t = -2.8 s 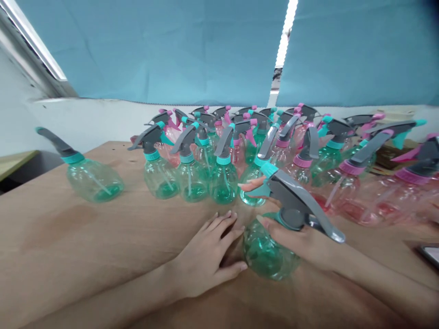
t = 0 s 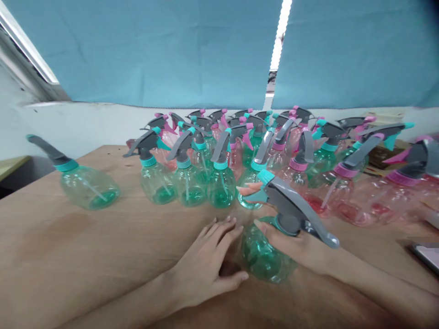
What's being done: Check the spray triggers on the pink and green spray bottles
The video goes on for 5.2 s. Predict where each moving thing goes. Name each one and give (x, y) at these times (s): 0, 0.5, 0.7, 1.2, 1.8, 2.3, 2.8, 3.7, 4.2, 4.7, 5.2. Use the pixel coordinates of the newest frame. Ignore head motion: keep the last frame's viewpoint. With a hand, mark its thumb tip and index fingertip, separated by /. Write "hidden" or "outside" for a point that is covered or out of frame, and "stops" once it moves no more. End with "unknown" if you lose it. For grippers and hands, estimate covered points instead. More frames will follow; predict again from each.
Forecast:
green spray bottle with grey trigger head: hidden (224, 252) (171, 269) (87, 224) (116, 190) (121, 185) (119, 185) (119, 178) stops
green spray bottle with grey trigger head: (155, 175) (155, 175) (155, 175) (155, 175) (155, 175) (155, 180) (147, 188) (183, 256) (260, 266) (285, 264) (285, 235)
left hand: (245, 279)/(244, 232) (237, 310)/(220, 238) (196, 293)/(178, 243) (93, 237)/(78, 219) (118, 202)/(107, 185) (121, 195)/(110, 180) (120, 195)/(109, 183) (188, 314)/(184, 227) outside/(258, 240) outside/(280, 235) (264, 284)/(249, 226)

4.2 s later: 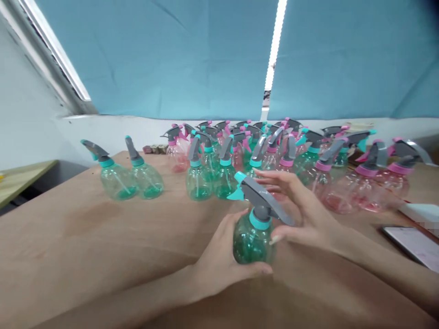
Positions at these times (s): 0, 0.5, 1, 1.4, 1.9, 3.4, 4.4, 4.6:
green spray bottle with grey trigger head: (254, 231) (273, 232) (273, 211) (276, 209) (275, 210) (275, 211) (280, 215) (277, 210)
left hand: (273, 278)/(253, 214) (293, 283)/(270, 211) (260, 252)/(248, 212) (253, 242)/(245, 215) (250, 241)/(248, 217) stops
right hand: (265, 244)/(260, 175) (256, 207)/(252, 197) (259, 184)/(254, 184) (261, 183)/(260, 190) (260, 187)/(253, 180) (261, 187)/(252, 182) (265, 191)/(258, 188) (262, 188)/(254, 174)

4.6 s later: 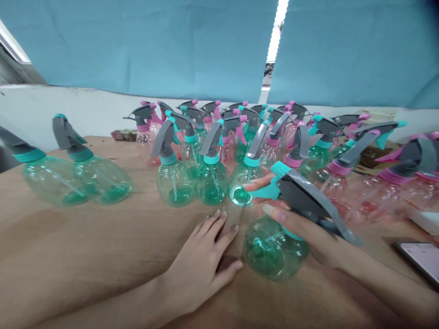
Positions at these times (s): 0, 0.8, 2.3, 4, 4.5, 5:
right hand: (264, 210)/(251, 184) (264, 211)/(250, 185) (268, 204)/(252, 200) (264, 207)/(252, 191) (266, 205)/(258, 200) unknown

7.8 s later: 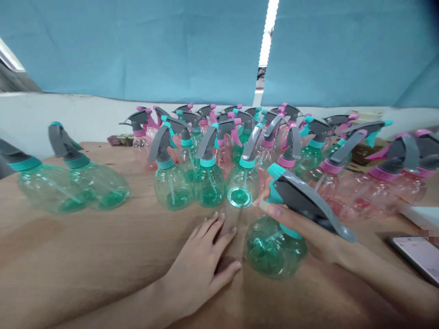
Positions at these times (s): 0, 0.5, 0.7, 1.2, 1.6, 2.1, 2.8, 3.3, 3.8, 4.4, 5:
green spray bottle with grey trigger head: (281, 235) (281, 235) (272, 239) (193, 265) (109, 258) (119, 204) (130, 186) (135, 182) (135, 176) stops
green spray bottle with grey trigger head: (171, 177) (171, 177) (171, 177) (171, 177) (171, 177) (171, 177) (170, 184) (170, 186) (165, 207) (208, 251) (271, 247)
left hand: (240, 265)/(236, 231) (238, 264)/(235, 226) (245, 276)/(238, 230) (216, 299)/(199, 232) (129, 275)/(111, 240) (121, 221)/(103, 198) (132, 198)/(120, 179) (136, 193)/(124, 173) (118, 234)/(106, 200) (224, 316)/(204, 226) (301, 320)/(272, 225)
right hand: (262, 207)/(262, 210) (263, 209)/(253, 193) (255, 211)/(246, 193) (147, 245)/(149, 218) (21, 284)/(73, 236) (125, 166)/(157, 150) (153, 156)/(156, 152) (151, 161)/(155, 157) (142, 180)/(145, 179) (193, 316)/(192, 174) (257, 234)/(256, 209)

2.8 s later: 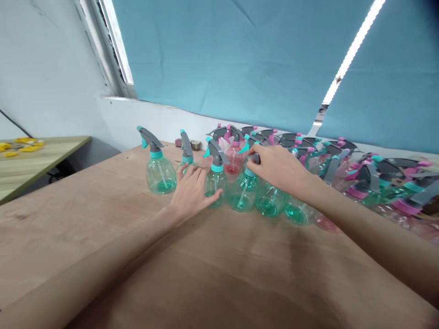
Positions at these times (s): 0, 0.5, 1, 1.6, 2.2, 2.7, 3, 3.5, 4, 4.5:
green spray bottle with grey trigger head: (246, 184) (245, 185) (251, 201) (292, 244) (348, 258) (342, 255) (370, 256) (381, 258) (375, 255) (374, 255)
left hand: (220, 189)/(213, 172) (222, 185)/(214, 168) (226, 212)/(218, 185) (322, 296)/(290, 223) (395, 322)/(356, 237) (368, 320)/(330, 231) (350, 311)/(326, 233) (339, 302)/(321, 238) (330, 296)/(322, 241) (332, 299)/(323, 241)
right hand: (253, 160)/(247, 157) (250, 163)/(248, 161) (258, 176)/(255, 176) (347, 269)/(336, 180) (376, 232)/(360, 217) (372, 230)/(369, 219) (383, 226)/(383, 219) (396, 219)/(406, 236) (384, 221)/(372, 216) (384, 223)/(366, 212)

